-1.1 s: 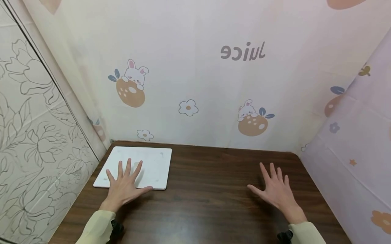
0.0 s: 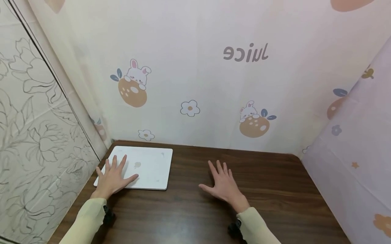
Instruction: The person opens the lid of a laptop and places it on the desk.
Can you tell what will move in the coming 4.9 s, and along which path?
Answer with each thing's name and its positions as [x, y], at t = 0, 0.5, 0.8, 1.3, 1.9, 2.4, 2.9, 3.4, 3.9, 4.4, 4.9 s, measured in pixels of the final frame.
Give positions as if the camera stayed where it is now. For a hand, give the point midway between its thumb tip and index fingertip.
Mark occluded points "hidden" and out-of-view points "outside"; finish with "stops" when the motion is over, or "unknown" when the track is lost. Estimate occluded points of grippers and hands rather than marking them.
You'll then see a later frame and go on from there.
white laptop: [136, 167] [136, 167] [136, 167] [136, 167] [137, 166] [137, 167] [139, 168] [144, 170] [147, 172] [152, 174] [156, 176]
left hand: [136, 165] [130, 161] [131, 159] [129, 159] [128, 160] [129, 163] [133, 166] [138, 169] [142, 171] [146, 173] [151, 175]
right hand: [211, 173] [191, 172] [181, 172] [171, 174] [166, 176] [161, 179] [161, 179] unknown

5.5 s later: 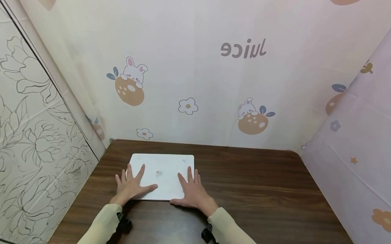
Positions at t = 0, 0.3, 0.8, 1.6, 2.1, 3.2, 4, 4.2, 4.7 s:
white laptop: [159, 176] [162, 177] [166, 178] [174, 180] [180, 180] [184, 181] [189, 183] [190, 184] [195, 185]

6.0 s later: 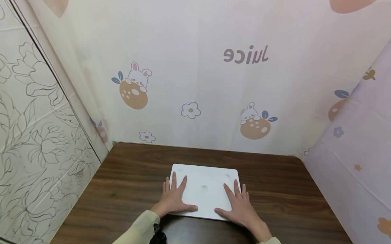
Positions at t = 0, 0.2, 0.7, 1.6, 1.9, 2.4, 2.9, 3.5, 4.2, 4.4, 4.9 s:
left hand: [197, 193] [195, 191] [180, 192] [180, 200] stops

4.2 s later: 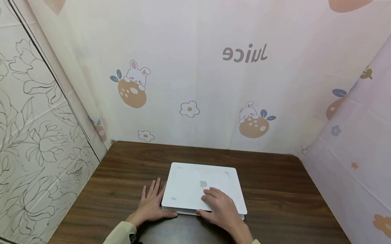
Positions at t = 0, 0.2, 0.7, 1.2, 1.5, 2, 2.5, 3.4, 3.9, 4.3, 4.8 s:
right hand: [206, 207] [206, 205] [206, 201] [206, 195] [207, 193] [207, 187] [207, 181] [207, 174] [207, 172] [209, 175] [210, 180]

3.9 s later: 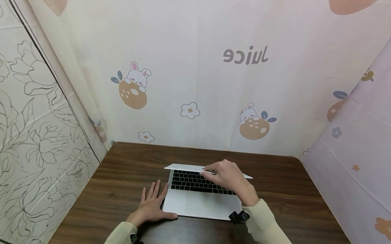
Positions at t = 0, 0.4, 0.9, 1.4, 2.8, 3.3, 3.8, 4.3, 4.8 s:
right hand: [207, 173] [209, 177] [210, 182] [213, 179] [213, 166] [214, 162] [213, 158] [214, 156] [213, 153]

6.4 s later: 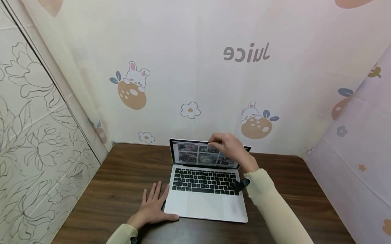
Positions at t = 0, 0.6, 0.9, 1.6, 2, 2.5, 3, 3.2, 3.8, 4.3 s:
right hand: [214, 145] [214, 141] [214, 141] [214, 140] [214, 138] [214, 135] [213, 134] [214, 134] [214, 133] [213, 131]

